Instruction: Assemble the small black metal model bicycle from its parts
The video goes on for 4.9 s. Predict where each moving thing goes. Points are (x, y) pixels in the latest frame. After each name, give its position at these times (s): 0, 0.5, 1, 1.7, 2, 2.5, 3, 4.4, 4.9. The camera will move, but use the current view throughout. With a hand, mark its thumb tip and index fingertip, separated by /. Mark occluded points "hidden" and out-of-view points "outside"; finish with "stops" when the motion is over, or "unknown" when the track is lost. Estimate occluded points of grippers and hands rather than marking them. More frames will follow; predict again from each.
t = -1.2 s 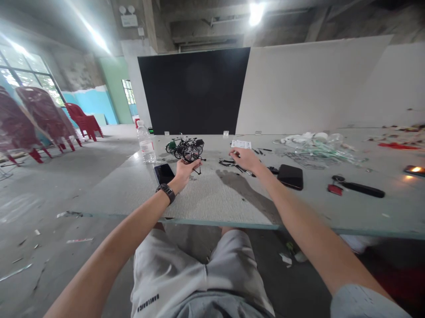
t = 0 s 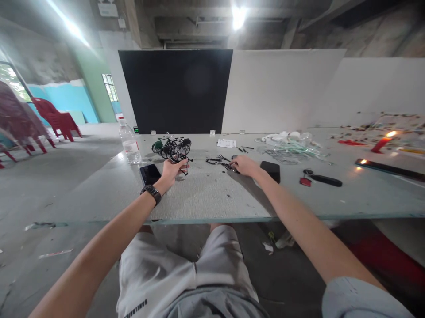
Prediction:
right hand: (233, 164)/(230, 166) (252, 160)/(246, 161) (251, 166)/(246, 168) stops

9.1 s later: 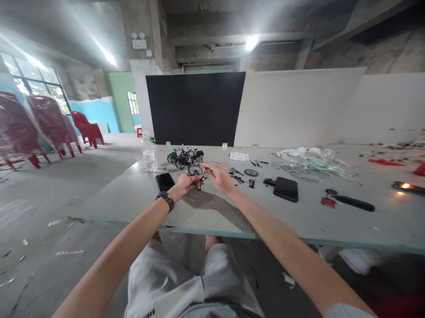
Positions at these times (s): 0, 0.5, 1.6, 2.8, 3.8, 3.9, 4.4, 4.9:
right hand: (205, 170)/(200, 167) (206, 169)/(199, 166) (204, 169)/(201, 168) (205, 174)/(204, 178) (207, 179)/(205, 176) (206, 179)/(205, 177) (207, 178)/(207, 177) (204, 172)/(204, 175)

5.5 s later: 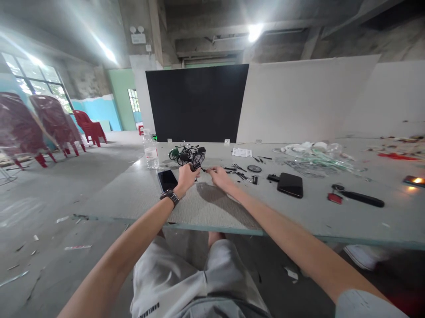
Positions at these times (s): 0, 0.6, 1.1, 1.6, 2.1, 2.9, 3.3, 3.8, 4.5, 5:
small black model bicycle frame with wheel: (195, 164) (196, 163) (196, 164) (196, 164) (197, 165) (200, 168) (203, 167) (202, 166) (204, 165) (206, 165)
left hand: (200, 168)/(199, 173) (201, 167)/(199, 172) (201, 168)/(199, 172) (201, 168)/(199, 174) (201, 168)/(199, 173) (208, 173)/(205, 171) (209, 176)/(204, 167) unknown

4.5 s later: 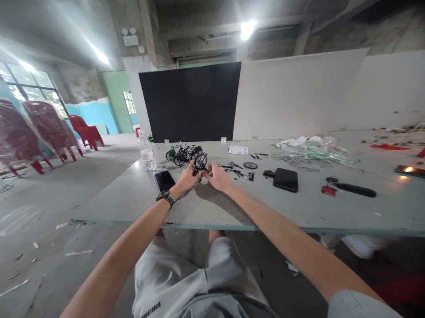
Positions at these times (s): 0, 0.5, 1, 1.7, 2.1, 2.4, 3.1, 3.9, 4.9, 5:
right hand: (202, 171)/(208, 172) (205, 166)/(205, 160) (206, 167)/(203, 166) (206, 166)/(206, 165) (206, 166)/(207, 165) (208, 164)/(209, 164) (210, 161)/(211, 160) stops

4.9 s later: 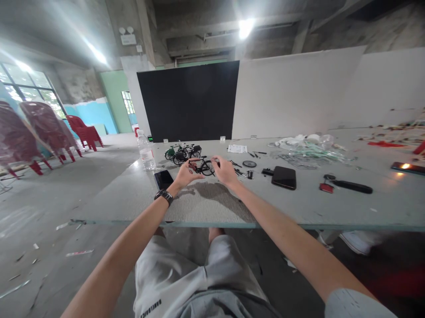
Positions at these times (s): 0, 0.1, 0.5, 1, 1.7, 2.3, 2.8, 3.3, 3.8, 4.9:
left hand: (205, 176)/(199, 160) (205, 177)/(199, 160) (205, 170)/(196, 164) (200, 164)/(197, 166) (196, 165)/(197, 163) (194, 162)/(194, 166) (195, 161)/(194, 165) (192, 158)/(190, 161) (194, 158)/(192, 161) (200, 165)/(194, 168)
right hand: (211, 158)/(210, 161) (210, 158)/(210, 161) (210, 158)/(210, 162) (209, 160)/(209, 164) (206, 162)/(207, 166) (202, 169)/(204, 161) stops

